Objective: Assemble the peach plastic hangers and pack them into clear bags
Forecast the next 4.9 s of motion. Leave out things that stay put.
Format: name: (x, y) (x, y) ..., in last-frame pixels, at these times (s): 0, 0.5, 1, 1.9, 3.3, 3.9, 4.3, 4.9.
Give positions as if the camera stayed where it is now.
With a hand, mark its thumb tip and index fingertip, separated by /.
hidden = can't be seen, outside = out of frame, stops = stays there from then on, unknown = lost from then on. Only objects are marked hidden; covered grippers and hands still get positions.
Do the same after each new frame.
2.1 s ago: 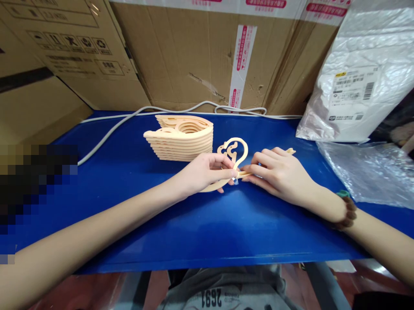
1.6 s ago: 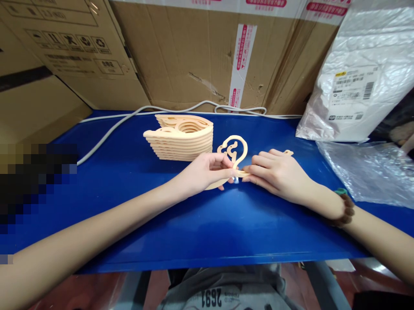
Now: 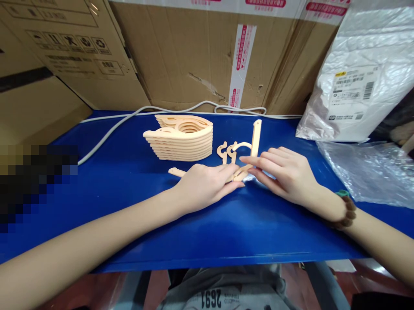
peach plastic folding hanger: (247, 165) (259, 162) (257, 162) (260, 162) (265, 166) stops
small peach plastic clip: (232, 152) (232, 152) (232, 152) (232, 152) (229, 166) (233, 163) (236, 167) (238, 170)
left hand: (242, 182)/(236, 171) (242, 187)/(237, 181) (240, 182)/(235, 177) (239, 184)/(241, 177) (238, 188)/(236, 185) (236, 182)/(237, 170) (234, 175)/(237, 170) (237, 178)/(238, 169)
right hand: (251, 171)/(244, 163) (259, 158)/(259, 160) (264, 157)/(258, 158) (266, 154)/(259, 156) (270, 152)/(262, 153) (251, 177)/(250, 173) (254, 172)/(251, 172) (257, 167)/(245, 166)

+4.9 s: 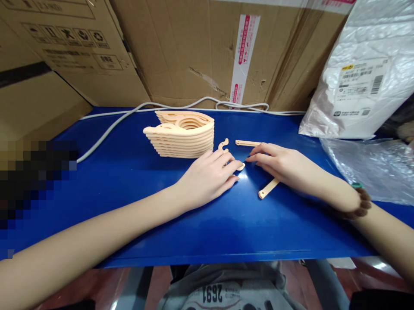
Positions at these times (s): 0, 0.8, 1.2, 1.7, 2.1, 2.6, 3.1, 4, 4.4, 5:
peach plastic folding hanger: (267, 162) (268, 161) (267, 157) (273, 157) (278, 150) (278, 150) (276, 149) (274, 149) stops
small peach plastic clip: (240, 167) (246, 167) (248, 163) (241, 180) (240, 177) (238, 171) (239, 172) (238, 169) (237, 169) (236, 174)
left hand: (239, 176)/(240, 167) (237, 172)/(248, 164) (235, 171)/(246, 162) (247, 185)/(234, 175) (249, 185)/(234, 172) (241, 177)/(235, 166) (235, 175)/(232, 174) (234, 172)/(231, 173) (234, 171)/(231, 172) (244, 185)/(231, 174)
right hand: (259, 164)/(248, 163) (269, 187)/(261, 177) (254, 176)/(255, 175) (255, 172)/(250, 168) (254, 170)/(252, 166) (252, 170)/(247, 162) (253, 176)/(251, 170) stops

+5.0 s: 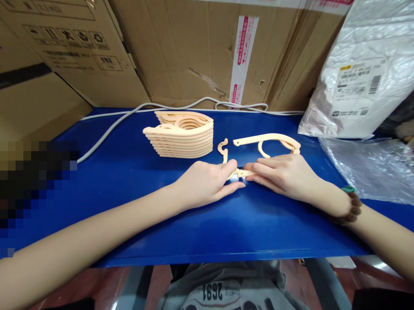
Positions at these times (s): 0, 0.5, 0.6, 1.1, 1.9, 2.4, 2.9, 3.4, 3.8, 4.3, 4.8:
peach plastic folding hanger: (272, 149) (271, 150) (271, 150) (268, 153) (265, 160) (267, 155) (264, 154) (261, 158) (264, 158) (261, 160) (259, 166)
small peach plastic clip: (235, 174) (236, 176) (236, 176) (237, 176) (238, 178) hidden hidden hidden hidden (227, 180) (231, 172)
left hand: (243, 184)/(230, 174) (241, 181)/(231, 177) (240, 180)/(230, 178) (241, 179)/(229, 176) (239, 180)/(225, 178) (239, 177)/(227, 176) (238, 177)/(227, 175) (236, 171)/(229, 168) (232, 184)/(232, 182) (229, 162)/(235, 169) (226, 166)/(237, 167)
right hand: (252, 177)/(248, 170) (249, 180)/(247, 173) (249, 180)/(247, 173) (249, 180)/(246, 173) (246, 183)/(248, 180) (246, 178)/(245, 173) (247, 178)/(246, 173) (265, 151)/(263, 152) (267, 149)/(260, 147) (265, 150)/(262, 149) (263, 153)/(262, 154)

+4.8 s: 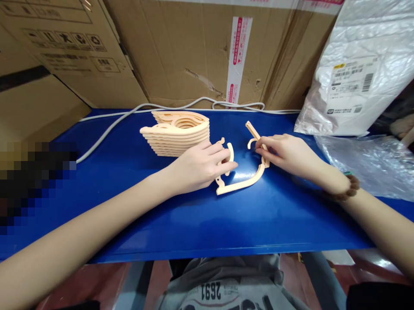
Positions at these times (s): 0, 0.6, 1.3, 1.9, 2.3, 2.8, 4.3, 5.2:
peach plastic folding hanger: (255, 164) (255, 164) (254, 167) (248, 186) (244, 190) (238, 195) (226, 164) (227, 164)
small peach plastic clip: (226, 170) (232, 170) (232, 176) (236, 172) (236, 172) (238, 172) (235, 154) hidden
small peach plastic clip: (221, 141) (221, 141) (221, 141) (221, 141) (221, 141) (219, 151) (276, 138) (259, 152)
left hand: (221, 164)/(233, 165) (240, 192)/(232, 165) (232, 182)/(231, 173) (231, 174)/(233, 173) (237, 182)/(234, 179) (232, 187)/(233, 182) (229, 154)/(228, 155) (240, 181)/(241, 174)
right hand: (258, 151)/(258, 152) (256, 152)/(259, 153) (257, 163)/(257, 163) (263, 207)/(254, 191) (253, 206)/(249, 193) (228, 139)/(219, 132) (283, 116)/(277, 113) (261, 151)/(249, 155)

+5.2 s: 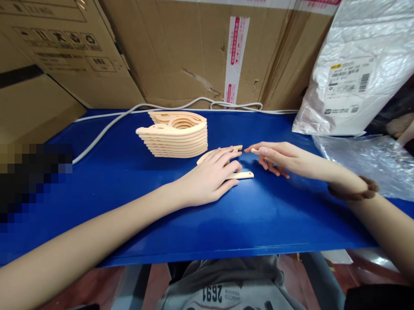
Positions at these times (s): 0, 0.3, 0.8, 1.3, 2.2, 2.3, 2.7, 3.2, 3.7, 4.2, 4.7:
peach plastic folding hanger: (225, 164) (226, 161) (226, 159) (227, 160) (228, 161) (228, 161) (228, 162) (228, 163) (231, 181) (230, 176) (229, 175)
small peach plastic clip: (256, 152) (255, 158) (260, 160) (257, 161) (256, 167) (256, 167) (257, 170) (255, 173) (267, 200) (261, 186) (248, 186)
left hand: (238, 182)/(239, 174) (239, 173)/(239, 170) (238, 171)/(240, 165) unknown
right hand: (259, 151)/(247, 155) (255, 157)/(259, 170) (251, 169)/(261, 175) (250, 167)/(260, 172) (253, 170)/(264, 168) (253, 170)/(264, 168) (252, 175)/(264, 172) (253, 176)/(266, 174) (263, 235)/(269, 198) (248, 191)/(251, 181) (241, 210)/(249, 186)

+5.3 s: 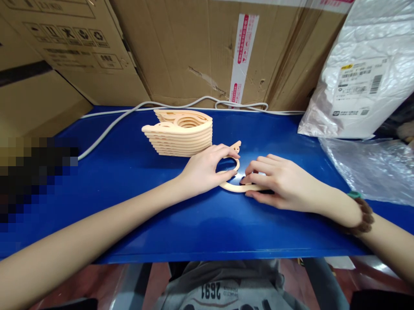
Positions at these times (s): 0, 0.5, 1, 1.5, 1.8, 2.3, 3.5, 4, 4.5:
peach plastic folding hanger: (233, 172) (235, 170) (235, 174) (249, 174) (246, 174) (246, 167) (263, 157) (204, 99) (182, 115)
small peach plastic clip: (247, 179) (246, 169) (247, 164) hidden hidden hidden hidden hidden hidden
left hand: (235, 170)/(239, 160) (233, 168)/(240, 161) (227, 165)/(244, 160) (237, 181)/(246, 156) (237, 186)/(242, 154) (239, 181)/(246, 151) (250, 172)/(259, 138) (191, 105)/(200, 79) (168, 125)/(177, 96)
right hand: (250, 192)/(247, 187) (251, 177)/(248, 176) (256, 170)/(254, 164) (254, 188)/(247, 167) (253, 188)/(240, 164) (262, 164)/(271, 172) (292, 117)/(267, 155) (260, 160)/(254, 150) (260, 159)/(254, 150)

